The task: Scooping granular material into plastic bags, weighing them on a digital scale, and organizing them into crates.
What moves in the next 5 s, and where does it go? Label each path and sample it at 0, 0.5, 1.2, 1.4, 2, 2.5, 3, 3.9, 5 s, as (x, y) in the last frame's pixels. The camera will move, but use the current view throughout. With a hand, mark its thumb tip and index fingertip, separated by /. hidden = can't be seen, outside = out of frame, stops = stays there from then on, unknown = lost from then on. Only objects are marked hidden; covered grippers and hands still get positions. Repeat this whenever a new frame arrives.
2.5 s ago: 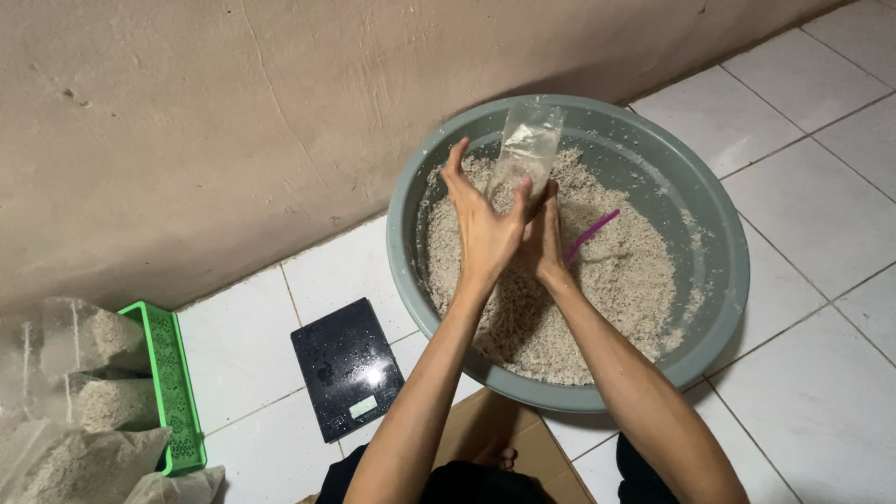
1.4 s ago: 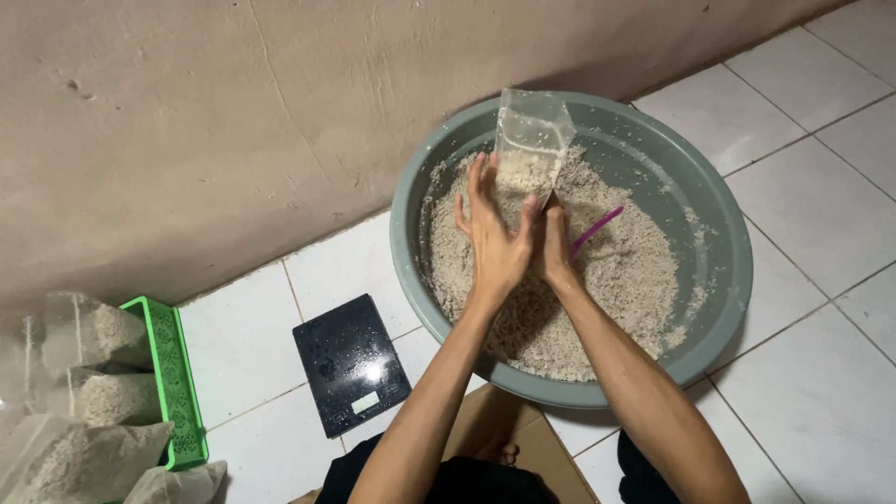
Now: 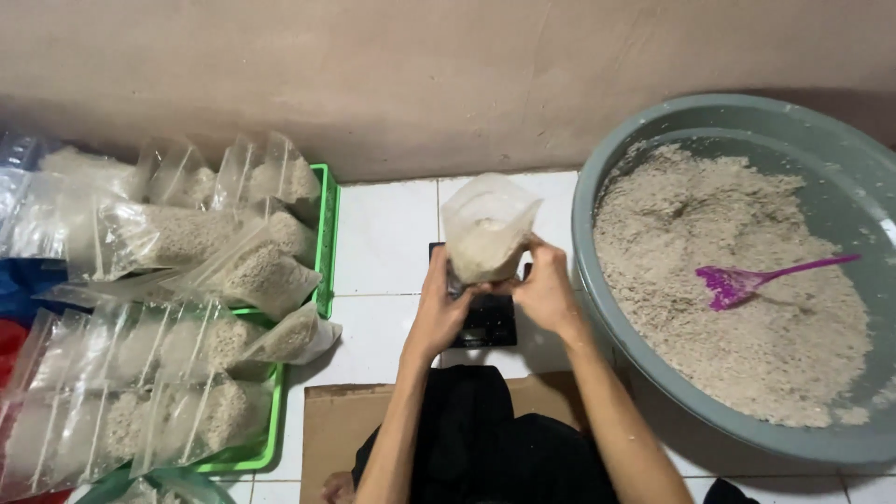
clear zip bag filled with grains: (486, 238) (480, 277) (475, 272) stops
magenta plastic scoop: (756, 280) (756, 280) (756, 280) (756, 280) (756, 280) (756, 280) (757, 300) (669, 238) (509, 231)
left hand: (495, 285)/(472, 245) (472, 309)/(455, 277) (432, 297)/(444, 263) (428, 298)/(442, 267) (422, 292)/(434, 272) (436, 295)/(424, 279) (444, 296)/(438, 282) (443, 293)/(439, 280) (436, 291)/(444, 281)
right hand: (486, 289)/(506, 248) (484, 314)/(495, 271) (493, 309)/(497, 267) (495, 310)/(498, 269) (512, 286)/(518, 268) (698, 257)/(708, 223) (781, 293)/(787, 318) (699, 246)/(697, 259) (539, 229)/(543, 229)

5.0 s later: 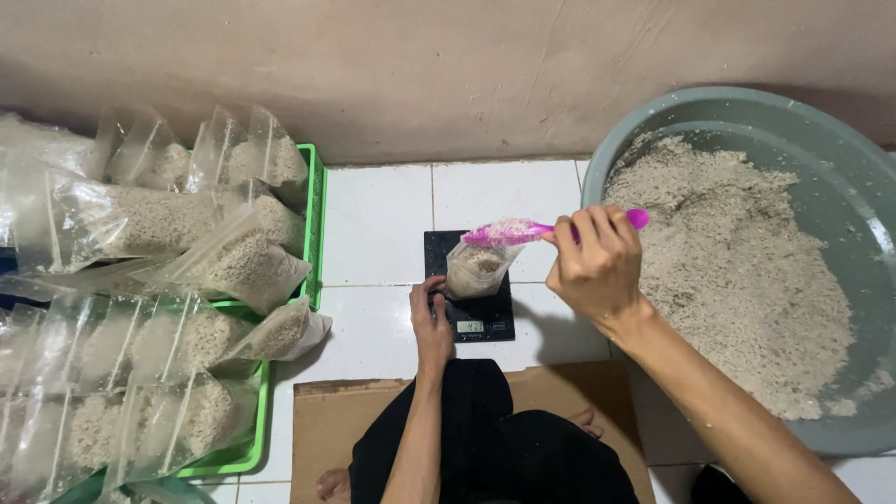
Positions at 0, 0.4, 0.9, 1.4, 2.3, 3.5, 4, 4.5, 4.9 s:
magenta plastic scoop: (532, 232) (540, 234) (660, 225) (723, 282) (762, 290) stops
left hand: (439, 291)/(447, 279) (441, 290)/(446, 280) (444, 297)/(441, 284) (439, 298)/(422, 283) (762, 397)/(768, 336) (766, 315)/(742, 243) (690, 234)/(705, 221) (798, 204)/(782, 144) (738, 151)/(698, 126)
right hand: (559, 229)/(562, 229) (565, 228)/(583, 236) (707, 228)/(709, 233) (728, 286)/(735, 296) (693, 231)/(699, 225) (700, 241)/(698, 233) (708, 233)/(718, 194) (701, 203)/(714, 178) (796, 203)/(809, 139)

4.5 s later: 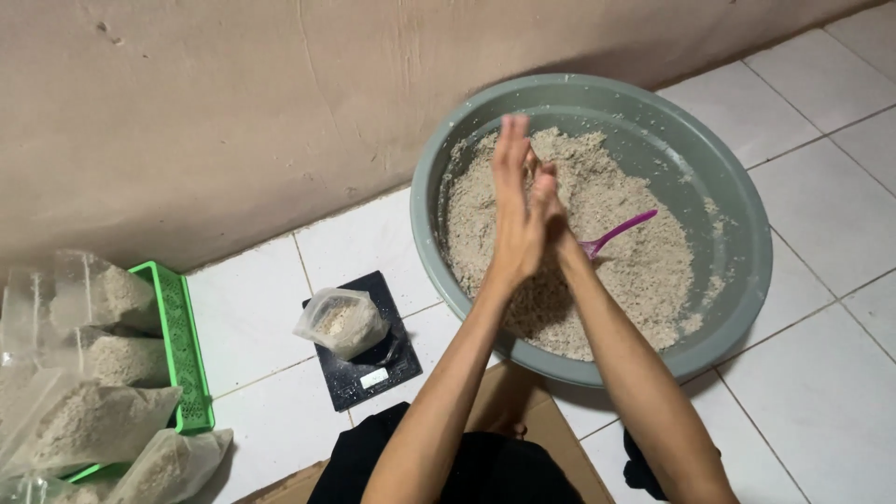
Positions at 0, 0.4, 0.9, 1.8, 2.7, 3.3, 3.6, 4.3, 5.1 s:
left hand: (545, 169)/(521, 118) (488, 137)/(469, 118) (524, 173)/(510, 163) (325, 366)/(291, 355) (359, 357)/(325, 334) (359, 356)/(321, 334) (351, 355)/(320, 333) (331, 334)/(312, 292) (323, 332)/(328, 318)
right hand: (523, 175)/(528, 148) (536, 171)/(540, 106) (583, 184)/(570, 126) (385, 318)/(404, 320) (353, 318)/(389, 320) (360, 317)/(390, 324) (368, 307)/(387, 287) (360, 308)/(359, 303) (383, 302)/(369, 307)

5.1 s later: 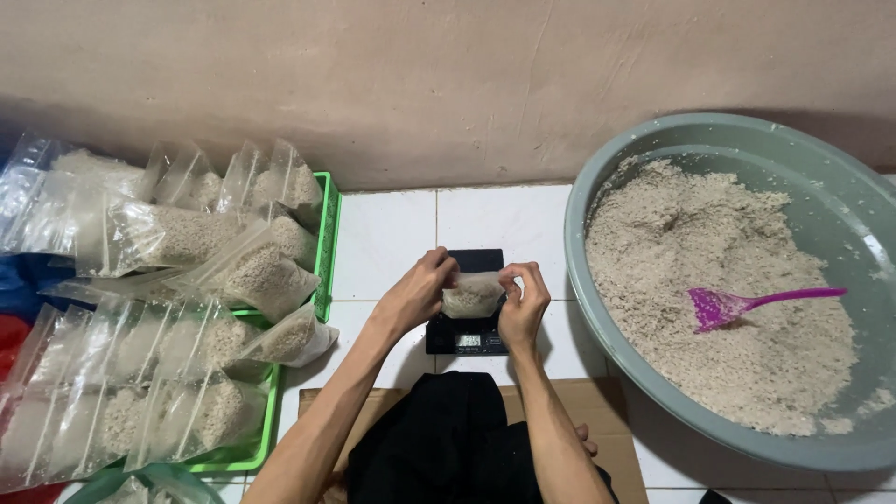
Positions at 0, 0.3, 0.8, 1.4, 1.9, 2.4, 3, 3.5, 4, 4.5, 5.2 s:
clear zip bag filled with grains: (472, 294) (468, 292) (471, 298) (473, 299) (477, 298) (477, 299) (465, 298) (465, 299) (467, 300) (465, 295) (436, 275)
left hand: (444, 286)/(453, 276) (451, 290)/(450, 268) (442, 281)/(456, 271) (453, 287)/(461, 273) (453, 287)/(467, 271) (453, 283)/(471, 269) (431, 293)/(436, 278) (436, 297)/(445, 282) (446, 297)/(445, 286) (443, 289)/(436, 280) (452, 300)/(427, 275)
right hand: (507, 280)/(498, 279) (483, 281)/(489, 275) (488, 275)/(486, 282) (491, 277)/(489, 285) (488, 280)/(484, 287) (489, 283)/(491, 284) (488, 280)/(491, 284) (491, 282)/(491, 288) (486, 280)/(491, 293) (492, 275)/(496, 286) (515, 275)/(536, 267)

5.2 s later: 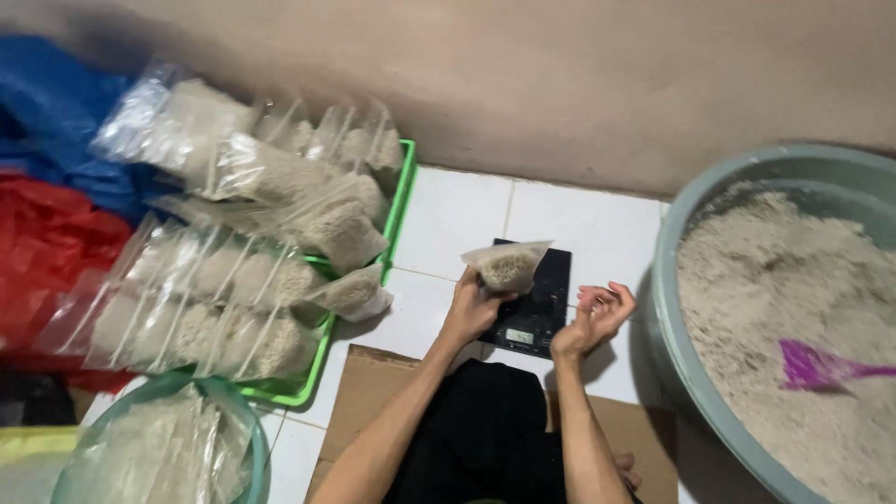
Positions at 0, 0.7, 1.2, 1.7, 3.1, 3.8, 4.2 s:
clear zip bag filled with grains: (508, 267) (225, 97) (268, 88) (270, 97) (291, 117) stops
clear zip bag, nearly empty: hidden hidden hidden hidden (153, 481) outside (374, 366)
left hand: (518, 296)/(497, 266) (275, 118)/(247, 153) (298, 107)/(232, 116) (296, 116)/(236, 112) outside outside (378, 441)/(335, 331)
right hand: (592, 285)/(615, 283) (556, 293)/(562, 287) (555, 298)/(556, 295) (550, 293)/(551, 297) (548, 298)/(544, 292) (542, 298)/(540, 293) (529, 312)/(508, 315)

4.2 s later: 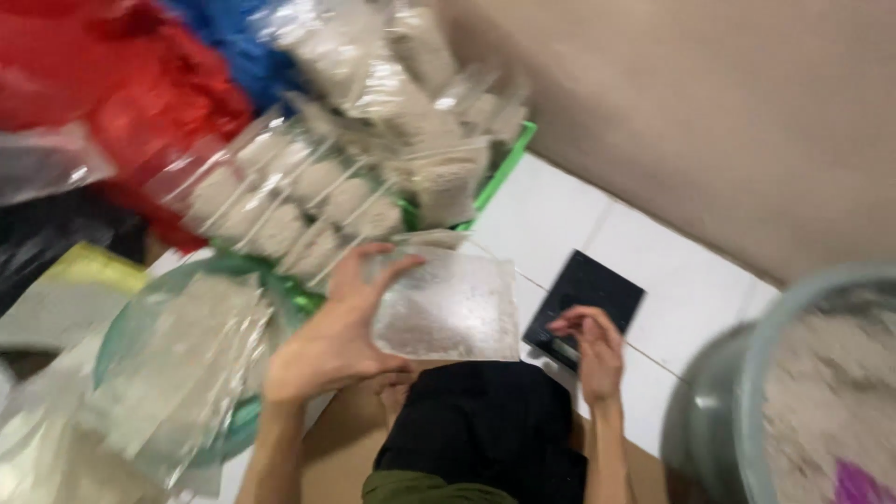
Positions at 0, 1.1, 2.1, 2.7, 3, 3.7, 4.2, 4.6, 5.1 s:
magenta plastic scoop: (865, 486) (865, 486) (865, 486) (865, 486) (865, 486) outside outside outside outside
clear zip bag, nearly empty: (445, 305) (591, 332) (647, 361) (767, 307) outside outside outside outside outside
left hand: (423, 374)/(423, 258) (557, 366)/(644, 311) (648, 417)/(714, 318) (755, 370)/(794, 257) outside outside outside outside outside
right hand: (589, 320)/(566, 315) (619, 344)/(623, 325) (650, 352)/(644, 328) (724, 379)/(717, 364) outside outside outside outside outside

